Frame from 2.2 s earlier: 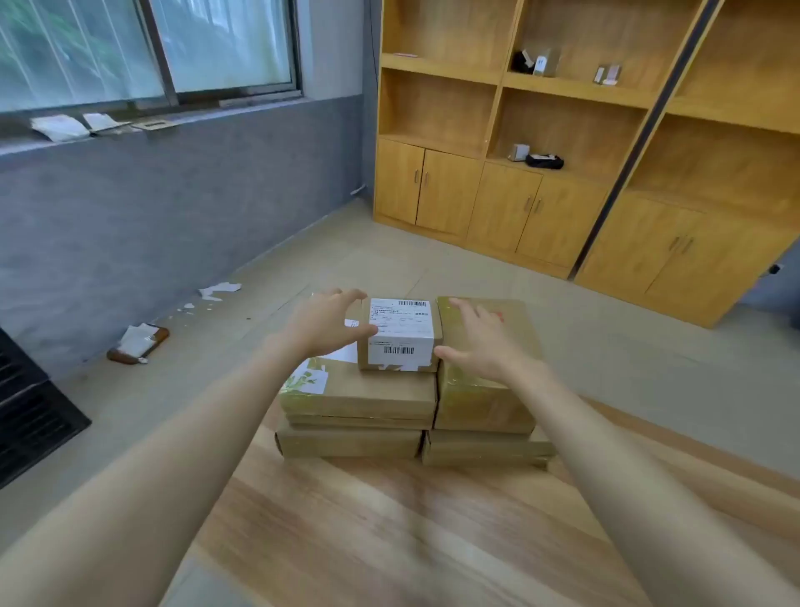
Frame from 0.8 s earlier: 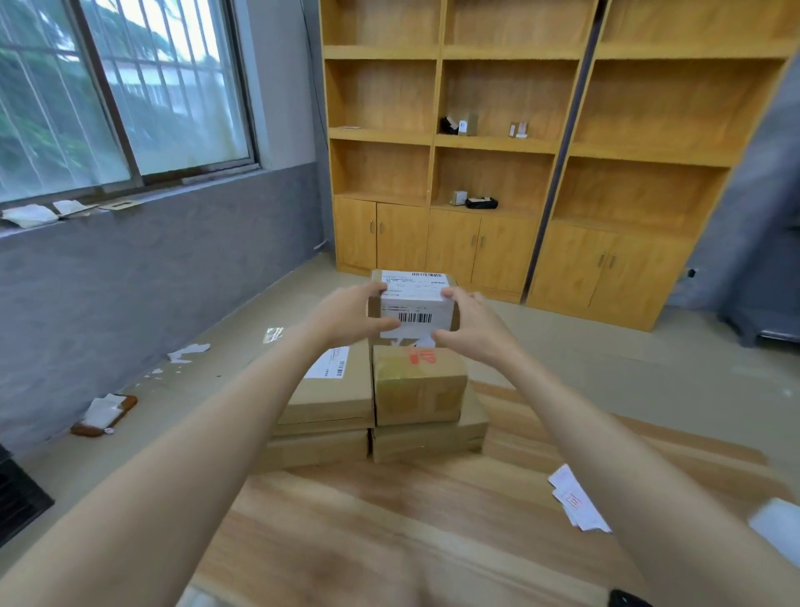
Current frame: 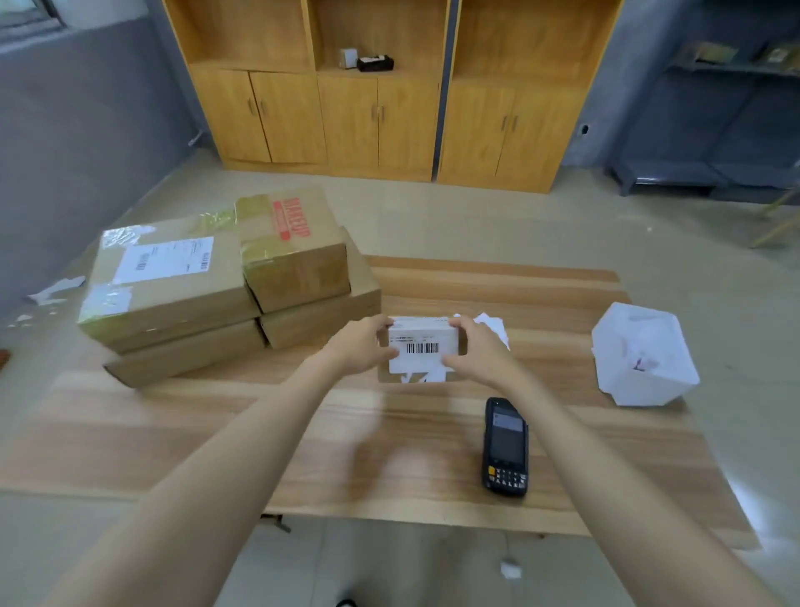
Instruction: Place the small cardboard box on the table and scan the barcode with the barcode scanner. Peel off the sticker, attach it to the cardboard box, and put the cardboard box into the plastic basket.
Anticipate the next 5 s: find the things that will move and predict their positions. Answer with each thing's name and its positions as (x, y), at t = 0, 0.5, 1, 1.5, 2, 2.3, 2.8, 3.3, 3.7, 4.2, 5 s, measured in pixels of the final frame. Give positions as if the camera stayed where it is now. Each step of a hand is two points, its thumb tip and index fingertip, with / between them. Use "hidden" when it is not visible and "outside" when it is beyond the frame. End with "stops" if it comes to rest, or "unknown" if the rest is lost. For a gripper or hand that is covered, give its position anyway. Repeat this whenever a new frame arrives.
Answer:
small cardboard box with barcode label: (421, 349) (403, 390) (403, 387) (409, 393) (408, 386) (390, 376) (406, 376) (403, 367) (402, 362) (401, 356) (410, 348)
black handheld barcode scanner: (505, 447) (505, 447) (504, 437) (501, 437) (484, 405) (433, 412) (423, 439) (483, 412) (493, 428) (509, 432) (509, 432)
left hand: (397, 349)/(392, 320) (375, 383)/(373, 360) (389, 407)/(370, 360) (387, 423)/(378, 367) (381, 416)/(375, 362) (386, 410)/(376, 356) (385, 410)/(376, 356) (383, 397)/(376, 346) (384, 389)/(376, 340) (383, 378)/(375, 335) (393, 347)/(366, 326)
right hand: (445, 356)/(448, 320) (428, 392)/(435, 360) (490, 459)/(512, 446) (476, 476)/(494, 463) (461, 421)/(461, 415) (413, 446)/(408, 426) (404, 473)/(399, 452) (452, 435)/(476, 415) (473, 457)/(495, 436) (497, 383)/(530, 367) (495, 331)/(487, 328)

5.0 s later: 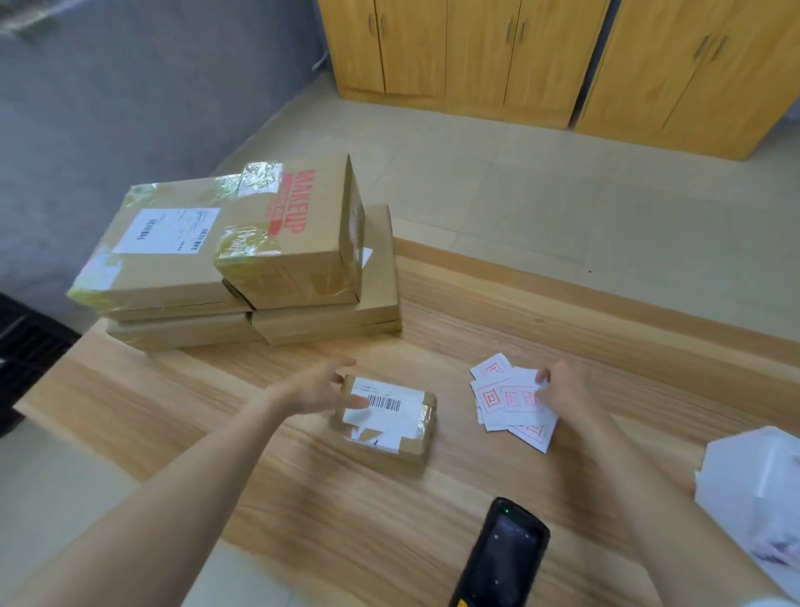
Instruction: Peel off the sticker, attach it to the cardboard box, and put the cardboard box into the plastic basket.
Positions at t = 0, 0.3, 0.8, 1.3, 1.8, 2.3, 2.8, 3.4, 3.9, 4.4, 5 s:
white sticker with red print: (522, 398) (533, 403) (542, 413) (545, 409) (549, 327) (577, 317) (533, 323) (547, 316) (616, 419) (635, 426) (498, 361)
translucent sticker backing paper: hidden hidden hidden hidden hidden hidden hidden (730, 358) outside hidden hidden
left hand: (371, 402)/(358, 356) (381, 375)/(366, 338) (368, 376)/(359, 340) (353, 363)/(345, 336) (561, 339)/(559, 308) (533, 329)/(559, 314) (521, 308)/(544, 309) (503, 292)/(510, 306) (593, 380)/(608, 384) (604, 374)/(621, 398) (463, 361)/(449, 365)
right hand: (546, 394)/(537, 385) (549, 397)/(550, 382) (546, 412)/(555, 386) (568, 411)/(566, 400) (553, 326)/(544, 331) (537, 322)/(532, 319) (529, 311)/(515, 316) (768, 396)/(748, 397) outside outside (493, 372)/(495, 364)

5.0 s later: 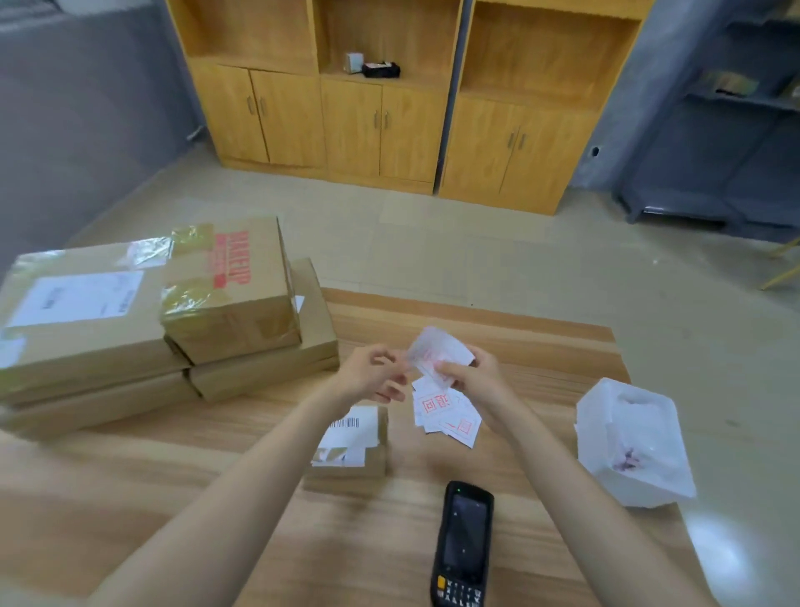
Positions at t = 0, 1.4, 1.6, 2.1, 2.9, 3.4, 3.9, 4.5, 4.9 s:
small cardboard box with barcode label: (349, 443) (349, 443) (349, 443) (349, 443) (355, 430) (349, 435) (350, 432) (309, 423) (138, 478)
white sticker with red print: (439, 355) (356, 455) (356, 457) (357, 457) (363, 457) (358, 455) (359, 449) (326, 438) (182, 487)
left hand: (414, 361)/(404, 367) (333, 436)/(320, 427) (333, 437)/(321, 429) (333, 439)/(324, 429) (334, 428)/(330, 408) (346, 465)/(331, 419) (334, 460)/(325, 418) (298, 455)/(275, 401) (140, 519)/(86, 462)
right hand: (436, 366)/(437, 358) (375, 443)/(379, 435) (377, 444)/(379, 437) (372, 444)/(377, 435) (372, 440)/(396, 426) (357, 468)/(368, 434) (379, 453)/(370, 429) (335, 458)/(333, 391) (185, 500)/(177, 419)

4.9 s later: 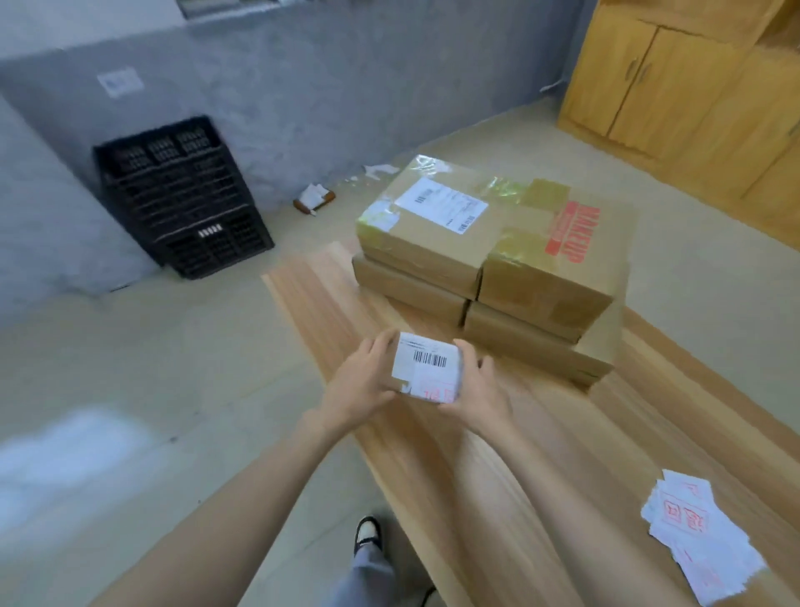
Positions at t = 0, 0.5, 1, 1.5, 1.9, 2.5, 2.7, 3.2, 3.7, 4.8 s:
small cardboard box with barcode label: (425, 368) (237, 258) (132, 199) (94, 142) (99, 129) (124, 158) (134, 177) (149, 203) (150, 200) hidden
white sticker with red print: (434, 392) (254, 274) (150, 210) (108, 150) (110, 136) (133, 162) (143, 180) (155, 206) (156, 204) hidden
left hand: (404, 392)/(398, 328) (180, 305)/(160, 261) (83, 245)/(64, 220) (51, 173)/(38, 157) (60, 153)/(49, 143) (103, 164)/(95, 159) (113, 173)/(107, 168) (126, 183)/(119, 180) (125, 180)/(119, 176) (181, 128)/(198, 123)
right hand: (429, 402)/(454, 338) (256, 276)/(266, 238) (153, 216)/(155, 178) (110, 154)/(114, 128) (110, 140)/(116, 117) (136, 164)/(138, 149) (145, 180)/(146, 169) (163, 202)/(161, 198) (159, 196)/(164, 196) (206, 144)/(222, 141)

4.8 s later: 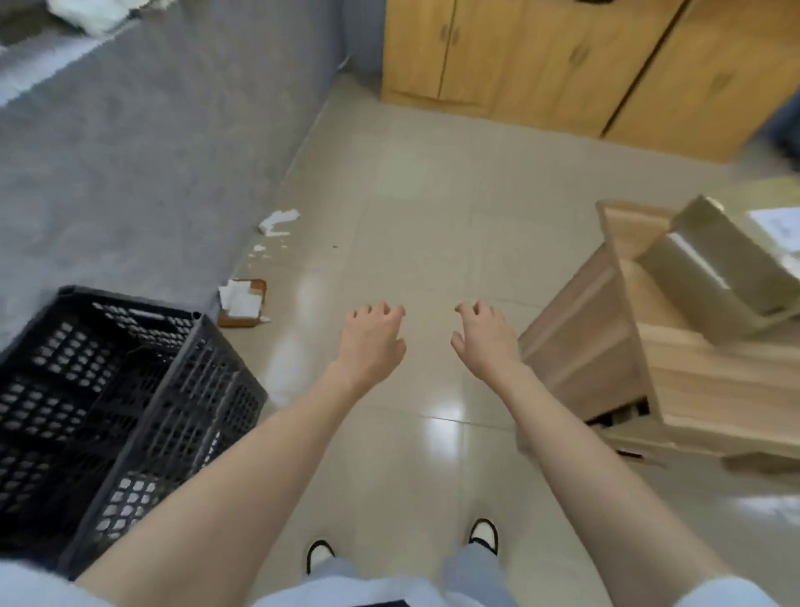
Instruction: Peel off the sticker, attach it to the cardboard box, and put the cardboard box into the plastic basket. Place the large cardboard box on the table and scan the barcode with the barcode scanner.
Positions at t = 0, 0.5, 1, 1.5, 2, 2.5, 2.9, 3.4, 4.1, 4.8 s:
left hand: (401, 335)/(400, 308) (784, 363)/(779, 338) outside outside outside outside outside outside outside outside
right hand: (457, 329)/(461, 308) outside outside outside outside outside outside outside outside outside

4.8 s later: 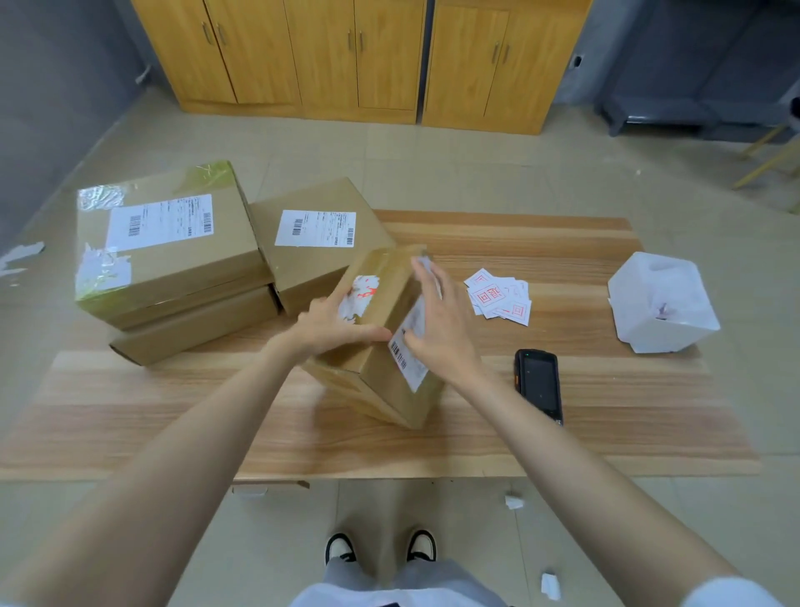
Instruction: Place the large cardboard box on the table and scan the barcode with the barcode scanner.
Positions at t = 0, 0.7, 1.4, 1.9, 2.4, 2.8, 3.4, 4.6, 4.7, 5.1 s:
black handheld barcode scanner: (539, 386) (539, 386) (539, 386) (536, 391) (526, 393) (523, 380) (493, 444) (487, 516) (501, 484) (538, 413)
large cardboard box with red MAKEUP print: (379, 335) (368, 321) (417, 333) (407, 342) (411, 343) (415, 349) (421, 360) (428, 365) (423, 363) (418, 347)
left hand: (394, 334)/(355, 280) (403, 310)/(389, 226) (410, 272)/(413, 250) (411, 327)/(386, 269) (414, 332)/(390, 270) (422, 343)/(395, 272) (432, 364)/(397, 284) (434, 371)/(400, 290) (433, 366)/(399, 287) (423, 346)/(391, 274)
right hand: (407, 327)/(415, 256) (422, 354)/(422, 283) (465, 341)/(463, 337) (514, 394)/(544, 382) (506, 415)/(522, 407) (508, 389)/(508, 385) (485, 482)/(468, 449) (475, 590)/(465, 504) (479, 563)/(479, 471) (515, 448)/(526, 407)

